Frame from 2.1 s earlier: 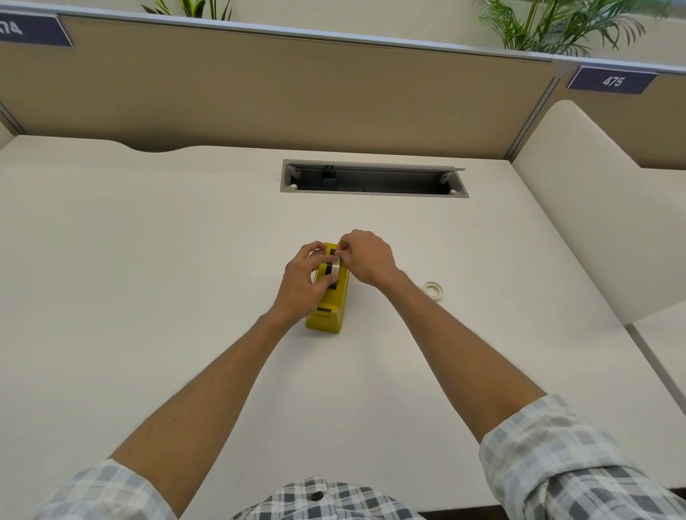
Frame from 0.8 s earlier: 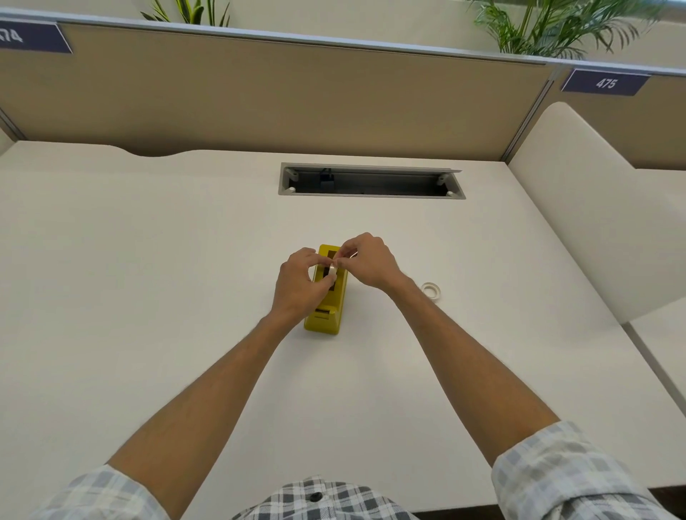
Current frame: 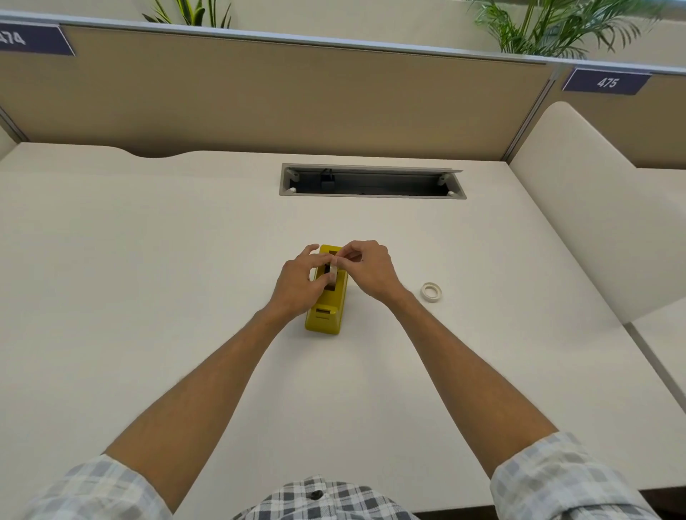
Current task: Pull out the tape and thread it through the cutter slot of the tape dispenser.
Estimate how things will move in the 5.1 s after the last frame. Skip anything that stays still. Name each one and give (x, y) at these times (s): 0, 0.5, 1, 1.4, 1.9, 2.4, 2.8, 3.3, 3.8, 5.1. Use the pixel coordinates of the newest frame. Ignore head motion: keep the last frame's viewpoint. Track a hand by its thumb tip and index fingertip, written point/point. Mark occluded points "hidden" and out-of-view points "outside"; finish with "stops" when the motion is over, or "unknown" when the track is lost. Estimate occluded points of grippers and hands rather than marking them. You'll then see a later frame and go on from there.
left hand: (333, 273)/(336, 254) (332, 271)/(336, 253) (324, 279)/(326, 250) (325, 285)/(314, 255) (327, 285)/(314, 255) (334, 281)/(325, 256) (339, 273)/(333, 256) (335, 283)/(342, 265) (343, 289)/(338, 254) (338, 291)/(320, 265)
right hand: (333, 259)/(337, 260) (337, 263)/(336, 260) (329, 279)/(331, 259) (330, 276)/(332, 255) (331, 274)/(334, 250) (333, 275)/(337, 251) (329, 274)/(339, 255) (344, 282)/(338, 260) (336, 274)/(339, 270) (329, 264)/(339, 277)

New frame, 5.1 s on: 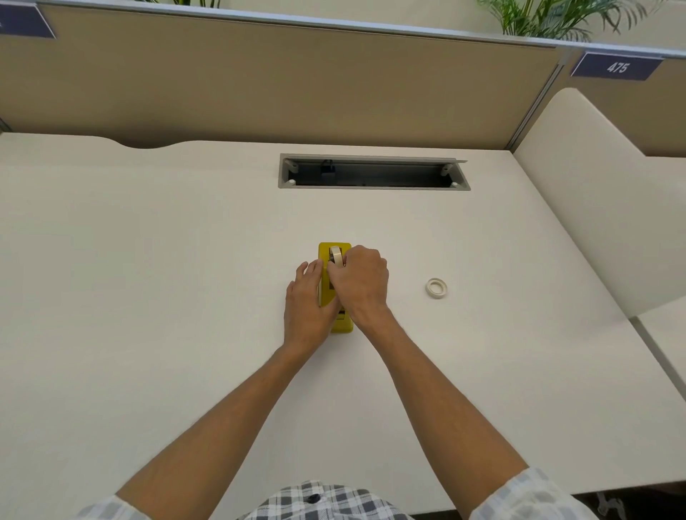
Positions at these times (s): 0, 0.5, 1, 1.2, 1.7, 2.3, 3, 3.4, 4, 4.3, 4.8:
left hand: (342, 290)/(324, 262) (342, 290)/(318, 260) (343, 289)/(319, 260) (343, 288)/(319, 260) (342, 288)/(320, 259) (343, 302)/(326, 262) (329, 277)/(321, 253) (339, 274)/(334, 251) stops
right hand: (333, 262)/(343, 275) (332, 259)/(343, 265) (335, 263)/(345, 266) (331, 264)/(347, 267) (335, 263)/(343, 267) (331, 275)/(342, 261) (338, 273)/(336, 259) (347, 282)/(341, 277) (346, 280)/(342, 268) (344, 268)/(343, 267) (346, 269)/(345, 277)

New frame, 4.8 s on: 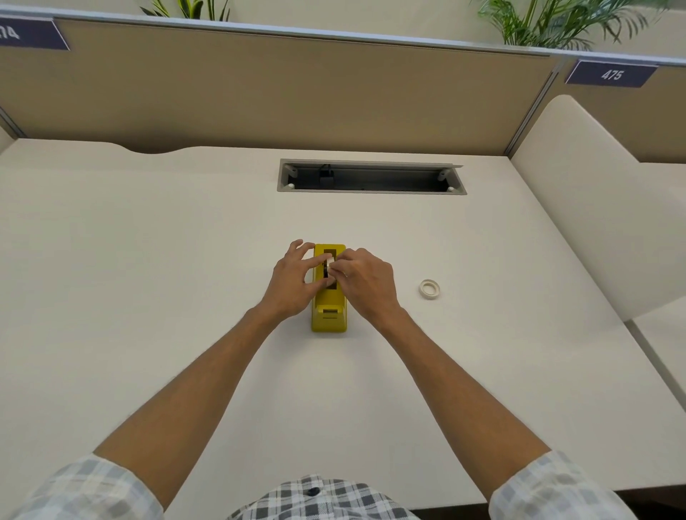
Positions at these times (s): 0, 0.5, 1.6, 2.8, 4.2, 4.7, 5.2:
right hand: (338, 269)/(338, 276) (340, 272)/(339, 274) (337, 278)/(339, 279) (340, 291)/(342, 296) (337, 312)/(338, 315) (334, 320)/(335, 319) (337, 315)/(336, 315)

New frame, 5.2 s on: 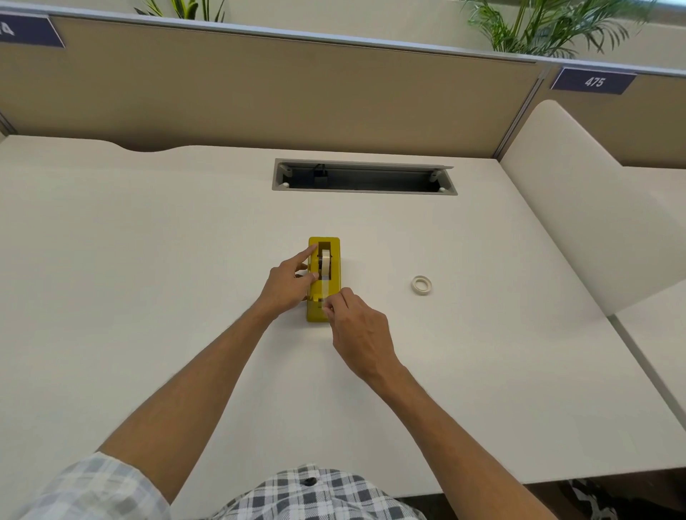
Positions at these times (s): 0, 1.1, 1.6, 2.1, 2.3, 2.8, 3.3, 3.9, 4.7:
left hand: (314, 270)/(311, 242) (314, 271)/(309, 244) (314, 295)/(309, 280) (319, 308)/(313, 293) (321, 307)/(313, 293) (322, 311)/(313, 294) (323, 316)/(311, 295) (320, 313)/(312, 294) (319, 310)/(311, 293)
right hand: (331, 308)/(330, 309) (334, 322)/(333, 319) (332, 318)/(332, 315) (328, 316)/(331, 313) (325, 316)/(331, 312) (330, 325)/(333, 321) (326, 303)/(334, 294) (330, 303)/(333, 293) (329, 310)/(333, 293)

